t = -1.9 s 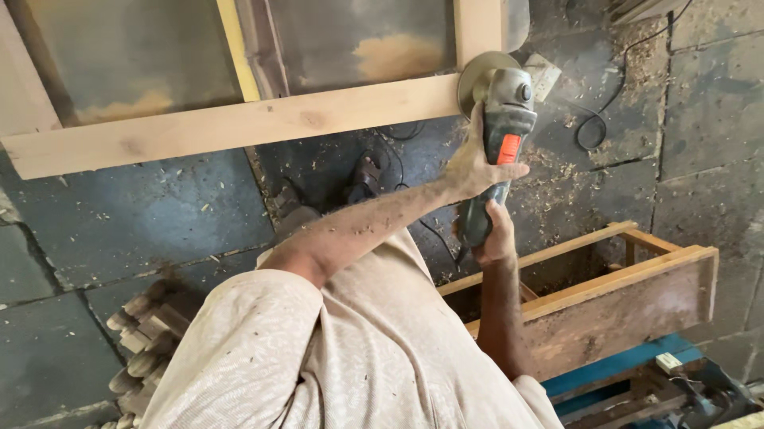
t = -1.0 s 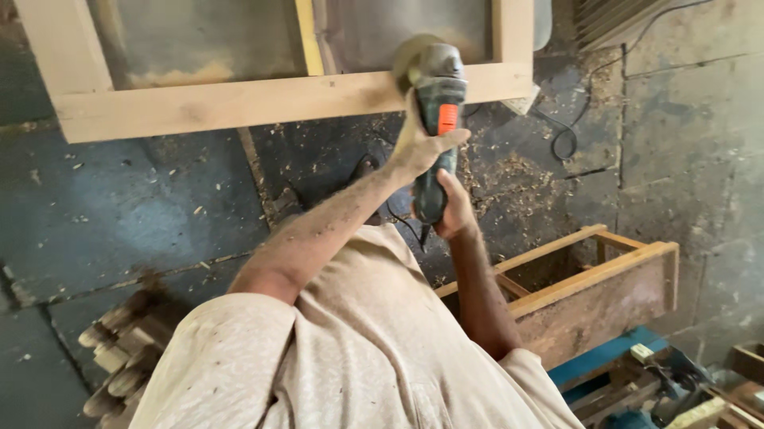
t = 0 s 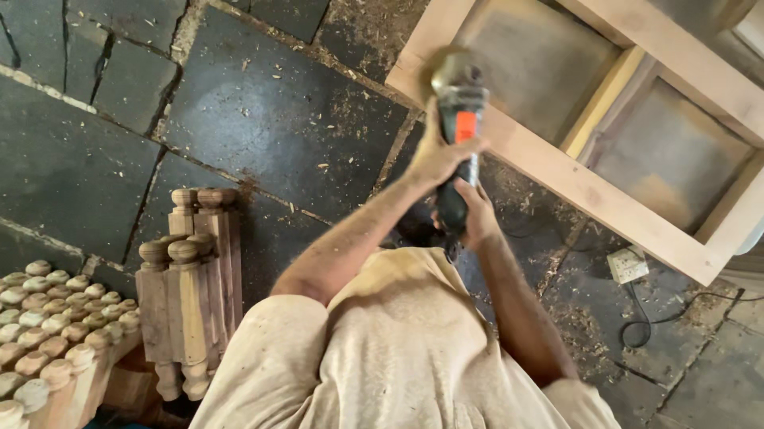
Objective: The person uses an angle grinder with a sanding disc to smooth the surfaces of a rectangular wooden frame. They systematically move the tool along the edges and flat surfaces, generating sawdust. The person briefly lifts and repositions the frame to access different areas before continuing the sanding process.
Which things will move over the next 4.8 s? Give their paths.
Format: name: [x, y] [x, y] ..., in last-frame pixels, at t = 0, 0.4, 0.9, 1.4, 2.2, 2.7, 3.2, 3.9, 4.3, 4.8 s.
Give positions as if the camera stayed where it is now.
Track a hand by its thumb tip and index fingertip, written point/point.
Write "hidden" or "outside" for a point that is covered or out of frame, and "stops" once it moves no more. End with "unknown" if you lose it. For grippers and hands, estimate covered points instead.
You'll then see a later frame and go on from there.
angle grinder with sanding disc: [460, 125] [380, 130] [477, 216] [622, 286] [646, 269] [594, 247] [498, 196] [337, 157] [419, 195] [615, 282]
left hand: [483, 142]/[445, 93] [402, 140]/[364, 102] [500, 246]/[467, 183] [646, 329]/[619, 251] [677, 302]/[644, 234] [623, 280]/[591, 210] [522, 224]/[480, 165] [358, 169]/[320, 133] [443, 220]/[402, 170] [625, 321]/[611, 238]
right hand: [459, 181]/[450, 177] [394, 187]/[396, 169] [469, 275]/[473, 250] [588, 334]/[571, 313] [610, 314]/[591, 297] [565, 299]/[549, 284] [491, 257]/[482, 242] [362, 217]/[368, 190] [431, 259]/[440, 229] [566, 317]/[562, 295]

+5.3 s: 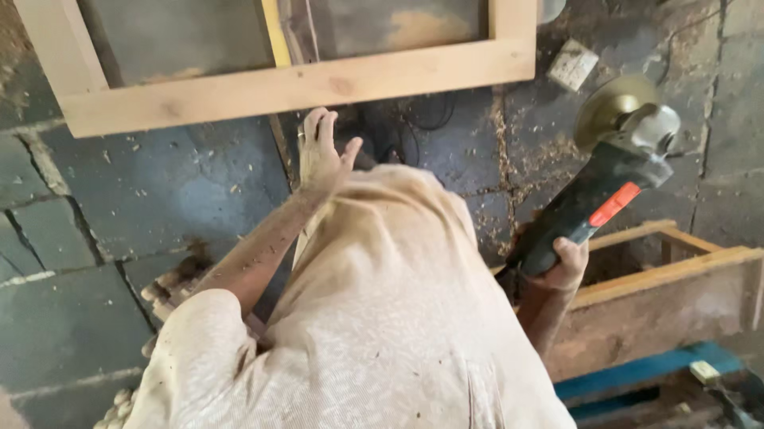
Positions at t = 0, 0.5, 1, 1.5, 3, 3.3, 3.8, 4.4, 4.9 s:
angle grinder with sanding disc: [600, 185] [621, 201] [635, 110] [591, 44] outside [576, 9] [558, 36] [574, 33] [593, 40]
rectangular wooden frame: [278, 42] [264, 46] [196, 76] [197, 96] outside [115, 75] outside [27, 172] [124, 124]
left hand: [366, 138]/[337, 106] [327, 126]/[347, 122] [349, 174]/[339, 163] [290, 263]/[291, 234] [4, 142]/outside [22, 217]/outside outside outside [94, 247]/[85, 202]
right hand: [563, 244]/[553, 214] [597, 259]/[572, 232] [631, 192]/[604, 164] [608, 127]/[567, 97] [614, 45]/[565, 36] [590, 98]/[544, 78] [556, 122]/[528, 86] [565, 124]/[537, 84] [581, 128]/[554, 87]

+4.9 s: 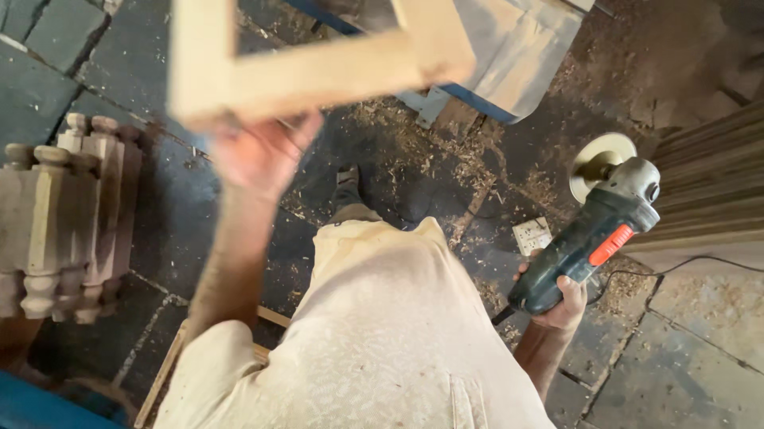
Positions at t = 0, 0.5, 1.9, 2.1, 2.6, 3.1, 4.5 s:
angle grinder with sanding disc: [594, 232] [622, 264] [563, 211] [547, 179] [477, 59] outside [476, 80]
rectangular wooden frame: [316, 54] [454, 83] [449, 104] stops
left hand: [219, 98]/[256, 70] [464, 180]/[484, 181] [470, 198]/[473, 171] [542, 204]/[526, 182] [499, 70]/[485, 53] outside [489, 99]/[483, 76]
right hand: [562, 279]/[555, 246] [601, 316]/[577, 285] [528, 237]/[527, 220] [514, 210]/[515, 198] [456, 96]/[446, 94] outside [447, 115]/[448, 109]

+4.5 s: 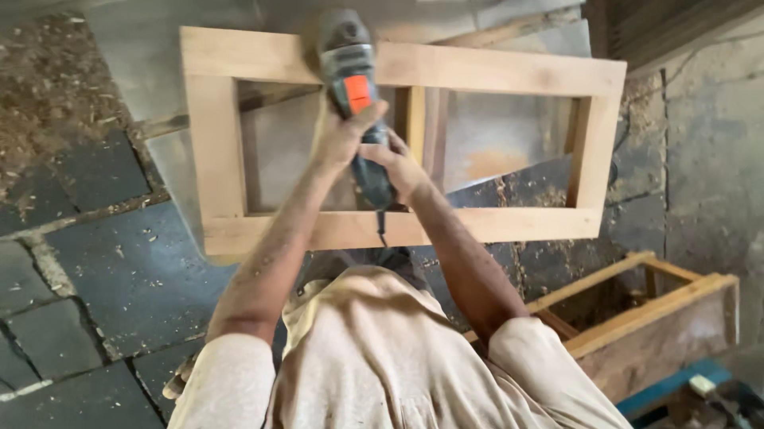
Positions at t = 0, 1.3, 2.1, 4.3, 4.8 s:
angle grinder with sanding disc: [355, 98] [471, 218] [553, 330] [576, 262] [569, 241]
rectangular wooden frame: [415, 145] [415, 145] [431, 113] [395, 104] [382, 127]
left hand: [379, 104]/[356, 83] [502, 248]/[470, 201] [468, 109]/[452, 64] [393, 136]/[389, 67] [370, 195]/[382, 167]
right hand: [364, 150]/[361, 135] [463, 277]/[454, 251] [529, 366]/[519, 340] [551, 306]/[539, 279] [558, 289]/[544, 266]

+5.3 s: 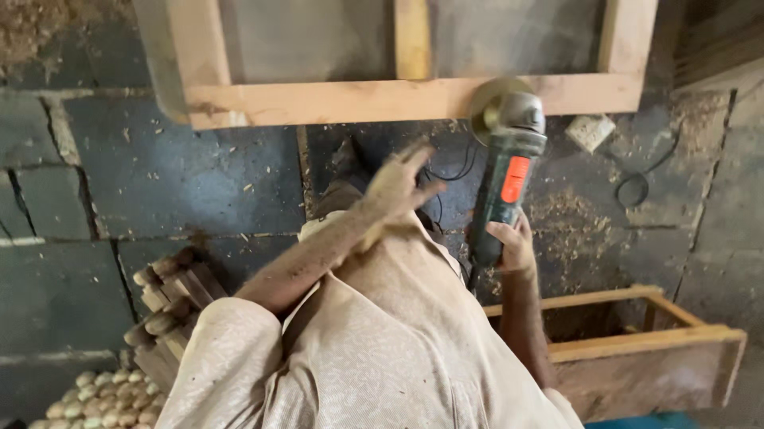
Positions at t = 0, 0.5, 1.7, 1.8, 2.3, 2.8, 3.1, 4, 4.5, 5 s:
angle grinder with sanding disc: [506, 169] [326, 187] [281, 196] [289, 197] [428, 177] [487, 138] [510, 128] [603, 110] [385, 165] [301, 196]
left hand: [443, 186]/[427, 144] [343, 203]/[335, 179] [296, 221]/[275, 186] [306, 219]/[283, 181] [460, 206]/[423, 159] [525, 160]/[485, 118] [551, 149]/[506, 104] [645, 138]/[606, 82] [411, 187]/[373, 151] [323, 203]/[296, 179]
right hand: [491, 227]/[484, 206] [362, 241]/[355, 215] [322, 249]/[323, 225] [323, 247]/[325, 225] [441, 238]/[436, 217] [496, 196]/[486, 179] [515, 187]/[505, 172] [598, 164]/[571, 158] [415, 212]/[408, 201] [338, 239]/[338, 212]

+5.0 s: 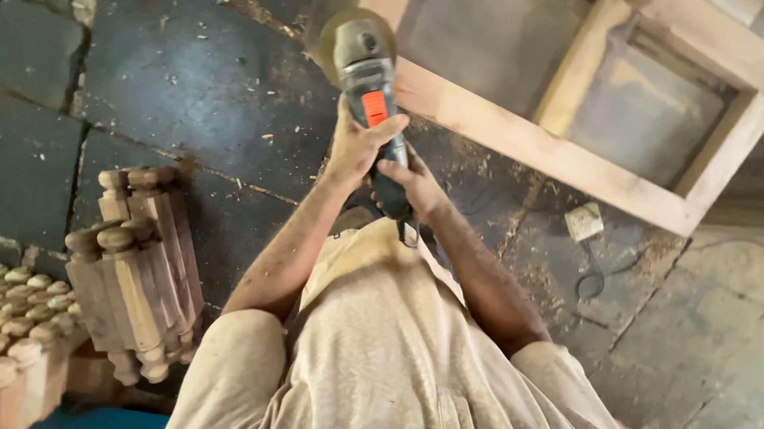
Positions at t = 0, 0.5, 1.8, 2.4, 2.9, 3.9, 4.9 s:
angle grinder with sanding disc: [372, 107] [479, 175] [459, 41] [441, 126] [397, 56] outside outside
left hand: [406, 121]/[374, 90] [519, 199]/[480, 151] [505, 53]/[420, 33] [482, 126]/[411, 99] [432, 47]/[373, 23] outside outside
right hand: [383, 164]/[382, 143] [483, 229]/[478, 208] [485, 110]/[464, 106] [484, 190]/[473, 161] [437, 117]/[430, 95] outside [405, 15]/[406, 6]

